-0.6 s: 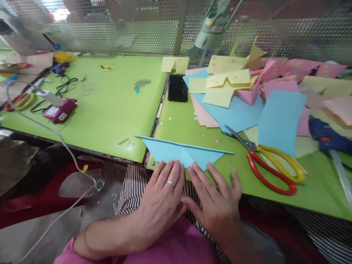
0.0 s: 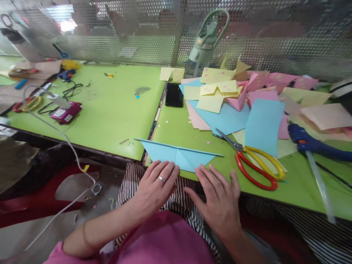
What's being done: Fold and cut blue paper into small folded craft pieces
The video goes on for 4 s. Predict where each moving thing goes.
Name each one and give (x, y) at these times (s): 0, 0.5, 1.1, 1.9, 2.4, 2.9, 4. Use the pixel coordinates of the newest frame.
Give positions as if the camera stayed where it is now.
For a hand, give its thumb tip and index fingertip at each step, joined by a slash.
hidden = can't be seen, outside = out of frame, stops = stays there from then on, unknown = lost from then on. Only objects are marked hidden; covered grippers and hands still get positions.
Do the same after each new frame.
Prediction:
folded blue paper piece: (177, 156) (174, 161) (189, 154) (185, 165) (183, 170) (184, 163) (181, 153)
left hand: (174, 182)/(179, 167) (164, 168)/(169, 155) (181, 175)/(185, 142) (180, 147)/(177, 157) (185, 157)/(177, 161) (184, 148)/(180, 154) (182, 188)/(182, 164)
right hand: (187, 182)/(193, 168) (192, 176)/(190, 175) (206, 145)/(208, 150) (198, 149)/(202, 155) (193, 151)/(198, 157) (200, 150)/(202, 155) (195, 171)/(188, 164)

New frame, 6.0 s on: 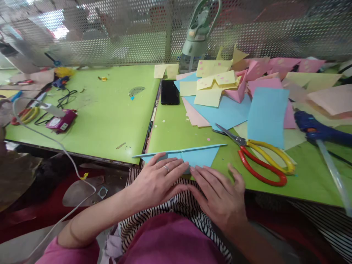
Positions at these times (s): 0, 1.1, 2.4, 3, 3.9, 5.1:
folded blue paper piece: (183, 157) (189, 152) (191, 154) (192, 153) (187, 152) (187, 152)
left hand: (187, 185)/(188, 166) (184, 164)/(184, 160) (189, 170)/(187, 168) (188, 164)/(184, 167) (178, 156)/(186, 156) (177, 168)/(185, 158)
right hand: (191, 181)/(192, 170) (192, 164)/(192, 163) (199, 179)/(199, 163) (204, 174)/(204, 163) (196, 161)/(197, 164) (197, 160)/(200, 164)

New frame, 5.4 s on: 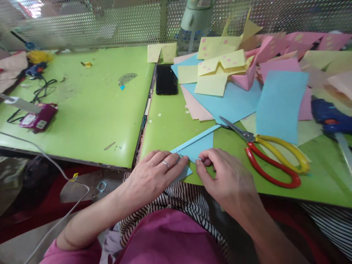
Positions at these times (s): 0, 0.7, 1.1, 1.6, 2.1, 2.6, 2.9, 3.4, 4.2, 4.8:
folded blue paper piece: (187, 150) (187, 151) (187, 150) (187, 150) (190, 149) (192, 149) (192, 148) (191, 149) (194, 152) (197, 150)
left hand: (175, 170)/(186, 157) (175, 170)/(187, 156) (175, 170)/(186, 155) (174, 169)/(186, 156) (177, 166)/(188, 153) (186, 154)/(183, 155) stops
right hand: (198, 159)/(201, 163) (198, 159)/(200, 160) (199, 160)/(197, 155) (205, 168)/(201, 158) (195, 159)/(200, 166) (197, 159)/(203, 167) (196, 159)/(201, 164) (197, 162)/(204, 167) (209, 167)/(203, 164) (217, 177)/(198, 167)

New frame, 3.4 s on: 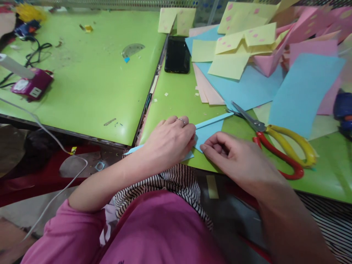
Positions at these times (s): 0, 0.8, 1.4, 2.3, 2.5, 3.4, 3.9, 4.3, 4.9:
folded blue paper piece: (198, 133) (201, 136) (204, 135) (199, 133) (199, 133) (201, 133) (190, 136) stops
left hand: (194, 137)/(187, 138) (192, 136)/(193, 137) (192, 138)/(197, 144) (194, 143)/(192, 145) (195, 142)/(191, 143) (192, 140)/(193, 135) (187, 160)/(191, 145) (185, 162)/(192, 143) (189, 171)/(192, 142)
right hand: (202, 146)/(209, 152) (215, 151)/(209, 149) (221, 162)/(202, 152) (202, 147)/(205, 156) (201, 146)/(207, 155) (209, 160)/(198, 150) (207, 161)/(198, 150) (209, 159)/(199, 149) (203, 155)/(202, 140)

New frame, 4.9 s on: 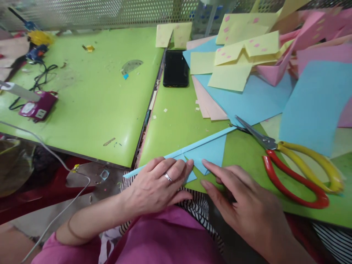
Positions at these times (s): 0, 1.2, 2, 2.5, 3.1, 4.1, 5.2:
folded blue paper piece: (190, 153) (188, 152) (191, 153) (193, 154) (195, 154) (177, 168) (182, 165)
left hand: (191, 195)/(192, 163) (192, 196)/(192, 160) (195, 207)/(193, 162) (200, 211)/(196, 165) (198, 203)/(195, 163) (160, 174)/(162, 170) (160, 171)/(163, 168)
right hand: (205, 178)/(203, 161) (200, 172)/(196, 158) (207, 181)/(201, 169) (207, 184)/(200, 173) (201, 190)/(201, 177) (211, 193)/(207, 177) (211, 190)/(210, 177)

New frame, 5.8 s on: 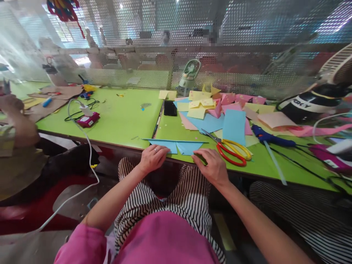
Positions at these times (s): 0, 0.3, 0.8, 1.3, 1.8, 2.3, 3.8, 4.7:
folded blue paper piece: (177, 146) (178, 147) (178, 146) (178, 147) (177, 146) (178, 145) (176, 152) (175, 153)
right hand: (193, 156)/(193, 153) (192, 155)/(193, 153) (192, 156)/(192, 153) (192, 156)/(193, 153) (192, 157)/(192, 154) (192, 155)/(190, 152) (175, 148)/(174, 149) (173, 147)/(173, 152)

